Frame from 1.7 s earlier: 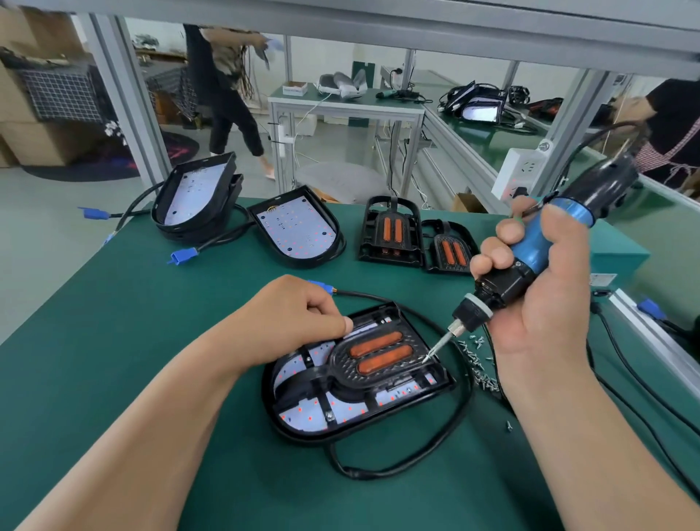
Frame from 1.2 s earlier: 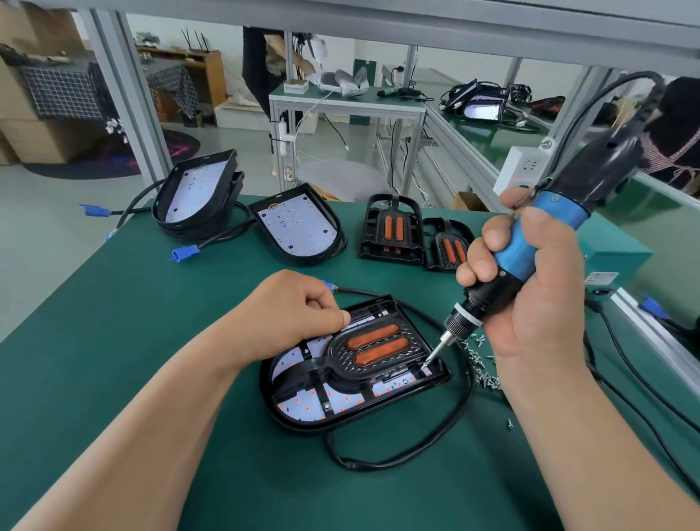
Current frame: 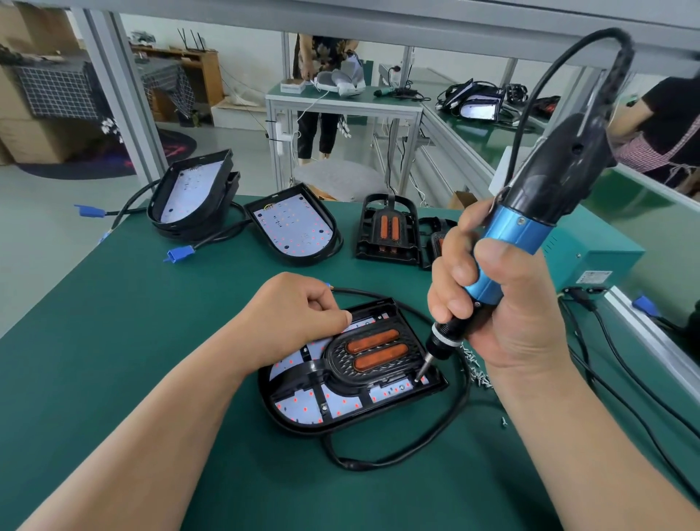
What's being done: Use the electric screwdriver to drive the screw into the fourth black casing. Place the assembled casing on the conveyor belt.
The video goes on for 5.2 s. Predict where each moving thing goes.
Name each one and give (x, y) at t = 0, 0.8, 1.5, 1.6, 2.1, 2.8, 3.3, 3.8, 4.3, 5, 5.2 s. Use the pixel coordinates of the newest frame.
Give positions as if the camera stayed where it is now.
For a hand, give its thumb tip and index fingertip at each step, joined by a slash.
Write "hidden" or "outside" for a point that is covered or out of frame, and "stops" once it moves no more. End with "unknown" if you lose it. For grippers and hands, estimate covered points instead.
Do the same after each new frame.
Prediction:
blue and black electric screwdriver: (510, 243) (646, 222) (598, 266) (582, 275) (543, 297) (537, 310) stops
assembled black casing with orange strips: (350, 369) (347, 363) (339, 365) (339, 364) (339, 365) (344, 368) (344, 363) (353, 379) (368, 388) (348, 304) (368, 314)
left hand: (345, 316)/(327, 328) (344, 317)/(320, 329) (347, 316)/(322, 331) (347, 316)/(322, 331) (347, 315)/(322, 330) (345, 293)/(333, 325) (325, 291)/(330, 281) (283, 336)/(270, 350) (354, 340)/(304, 348) (316, 280)/(298, 295) (327, 288)/(312, 307)
right hand: (465, 247)/(461, 224) (687, 181)/(618, 182) (570, 262)/(568, 262) (561, 281)/(559, 279) (521, 309)/(553, 310) (451, 294)/(441, 291) (412, 341)/(395, 310) (412, 328)/(419, 324) (408, 313)/(419, 308) (437, 261)/(419, 282) (399, 293)/(393, 265)

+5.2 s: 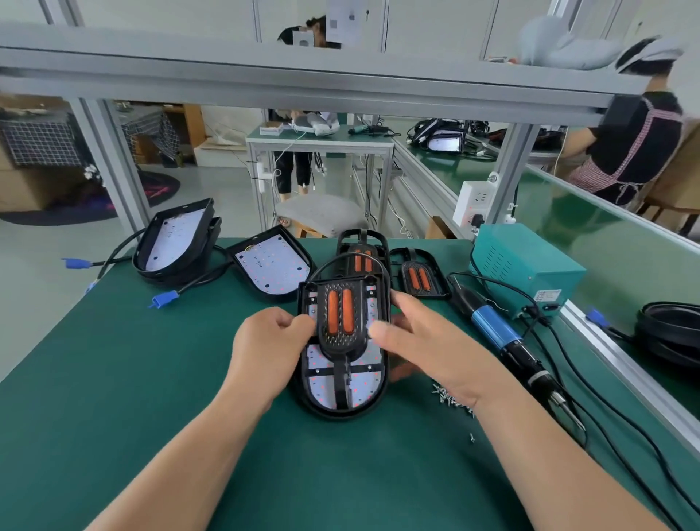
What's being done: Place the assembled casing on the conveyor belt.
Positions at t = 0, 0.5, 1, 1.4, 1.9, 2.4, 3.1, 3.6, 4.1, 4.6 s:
assembled black casing with orange strips: (342, 345) (366, 323) (425, 277) (607, 209) outside outside outside outside stops
left hand: (304, 323)/(291, 342) (317, 295)/(323, 327) (306, 293)/(333, 313) (313, 305)/(330, 326) (315, 306)/(329, 327) (314, 304)/(326, 327) (315, 305)/(328, 328) (315, 305)/(328, 328) (315, 313)/(327, 329) (306, 312)/(317, 319)
right hand: (366, 325)/(362, 298) (392, 311)/(375, 300) (455, 275)/(441, 248) (593, 241)/(589, 207) outside outside outside outside outside (556, 301)/(553, 280)

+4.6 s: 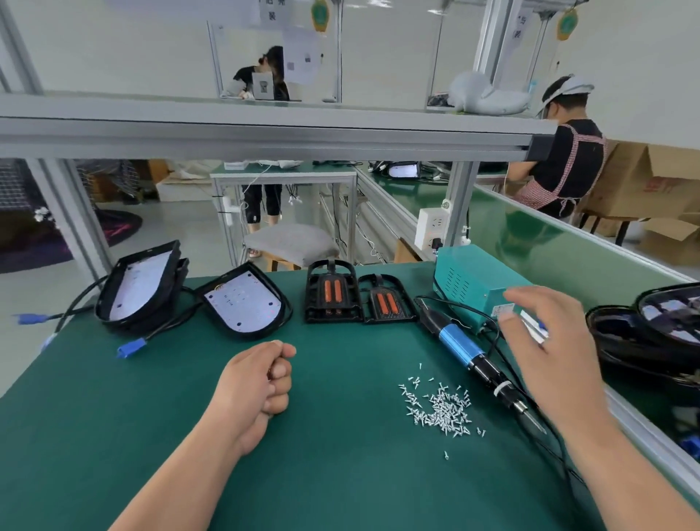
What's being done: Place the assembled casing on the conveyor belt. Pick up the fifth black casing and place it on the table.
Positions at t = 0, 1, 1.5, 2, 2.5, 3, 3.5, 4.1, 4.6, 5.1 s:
black casing with white LED board: (244, 302) (244, 302) (249, 327) (254, 357) (270, 409) (313, 448) stops
left hand: (280, 348)/(291, 354) (242, 353)/(243, 338) (208, 350)/(189, 359) (211, 369)/(197, 371) (240, 379)/(265, 366) (293, 400)/(318, 393) (290, 387)/(299, 399) (283, 372)/(291, 384) (271, 365)/(282, 373) (272, 358)/(282, 367)
right hand: (506, 317)/(502, 299) (278, 327)/(272, 306) (281, 364)/(267, 358) (281, 381)/(267, 370) (356, 322)/(355, 312) (341, 300)/(352, 288) (310, 294)/(345, 282) (317, 298)/(337, 290) (326, 296)/(349, 284) (327, 301)/(345, 298)

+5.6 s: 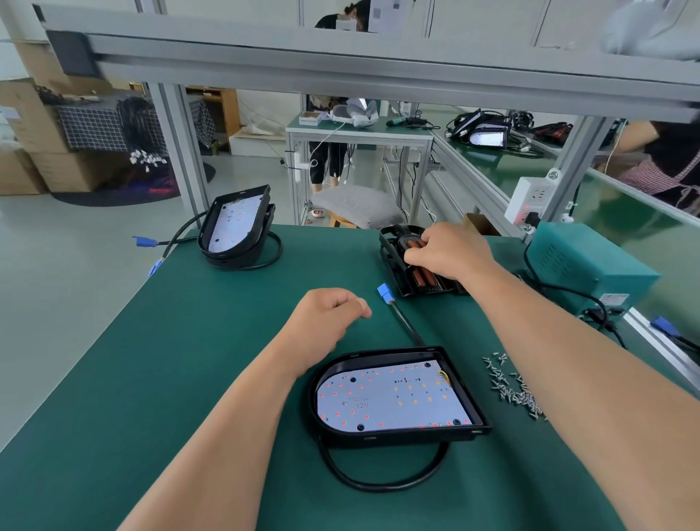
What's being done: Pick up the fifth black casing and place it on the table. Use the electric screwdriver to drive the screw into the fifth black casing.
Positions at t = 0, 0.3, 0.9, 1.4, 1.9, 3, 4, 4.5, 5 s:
blue and black electric screwdriver: (567, 316) (567, 316) (567, 316) (567, 316) (567, 316) (563, 325) (598, 286) (589, 278) (577, 270)
black cover with orange strips: (417, 254) (416, 236) (413, 321) (406, 386) (405, 390) (423, 387) stops
left hand: (361, 306)/(366, 319) (360, 303)/(366, 315) (334, 289)/(339, 295) (327, 283)/(334, 288) (327, 302)/(331, 282) (353, 298)/(361, 309) (361, 309)/(368, 312) (370, 312)/(376, 311) (369, 310)/(372, 309)
right hand: (415, 259)/(435, 255) (421, 250)/(435, 249) (451, 342)/(421, 303) (451, 398)/(411, 360) (447, 411)/(409, 375) (533, 339)/(569, 326) (577, 277)/(568, 283) (561, 250)/(559, 261) (557, 248)/(555, 256)

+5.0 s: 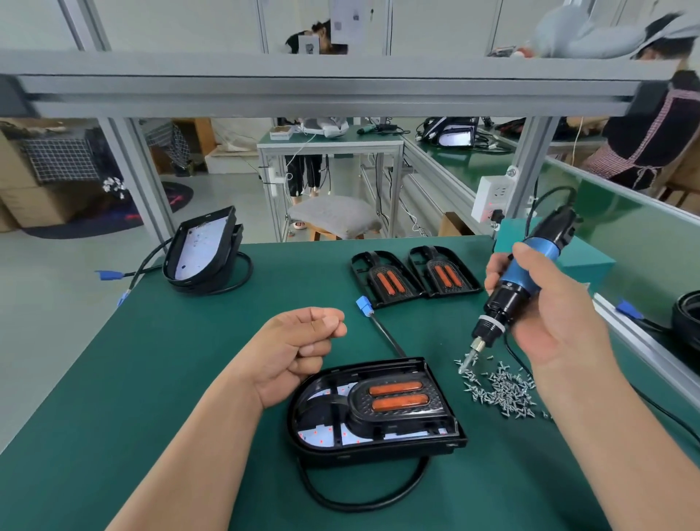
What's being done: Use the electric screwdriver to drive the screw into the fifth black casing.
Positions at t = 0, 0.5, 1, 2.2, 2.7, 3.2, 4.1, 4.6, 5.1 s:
blue and black electric screwdriver: (525, 269) (503, 268) (476, 284) (475, 278) (467, 271) (467, 284) (444, 286) (419, 293) (407, 300)
black cover with orange strips: (380, 401) (380, 401) (380, 401) (380, 401) (380, 401) (380, 401) (384, 414) stops
small silver screw: hidden hidden (352, 326) (359, 333) (356, 330) (356, 329) (345, 375) (338, 395) (332, 398)
left hand: (336, 325)/(340, 324) (340, 329)/(347, 325) (345, 330)/(353, 327) (354, 339)/(363, 332) (349, 336)/(357, 329) (350, 337)/(359, 327) (333, 370)/(292, 370) (335, 373)/(293, 378) (337, 373)/(294, 381)
right hand: (511, 247)/(510, 255) (489, 232)/(492, 236) (463, 250)/(467, 257) (460, 245)/(468, 250) (468, 237)/(457, 245) (460, 256)/(455, 262) (430, 263)/(427, 255) (397, 283)/(396, 261) (384, 293)/(381, 265)

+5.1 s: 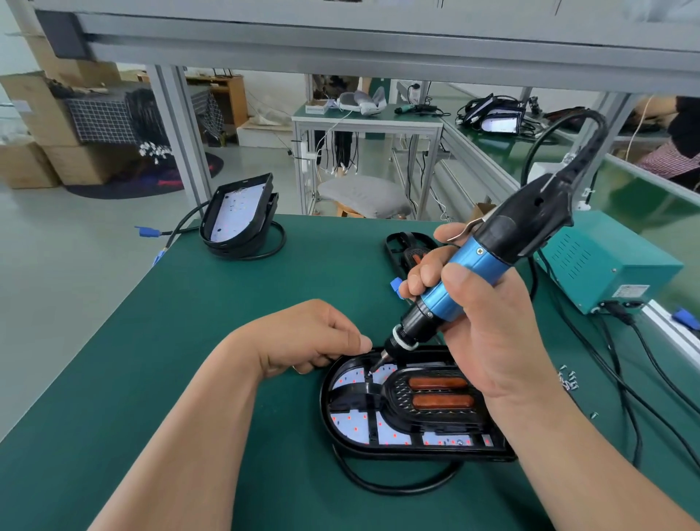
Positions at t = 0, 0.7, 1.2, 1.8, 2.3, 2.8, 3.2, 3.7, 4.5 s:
blue and black electric screwdriver: (465, 278) (441, 275) (484, 266) (505, 262) (510, 265) (514, 264) (514, 264) (513, 264) (504, 260)
left hand: (370, 349)/(328, 352) (362, 362)/(365, 366) (354, 333)/(363, 345) (372, 303)/(376, 319) (364, 310)/(367, 310) (375, 327)/(380, 318) (374, 327)/(379, 317) (373, 325)/(378, 315) (373, 325)/(374, 314)
right hand: (437, 269)/(434, 240) (408, 276)/(408, 255) (461, 253)/(461, 224) (489, 241)/(494, 225) (494, 244)/(503, 232) (497, 243)/(507, 231) (497, 243)/(507, 230) (497, 244)/(507, 230) (508, 235)/(499, 236)

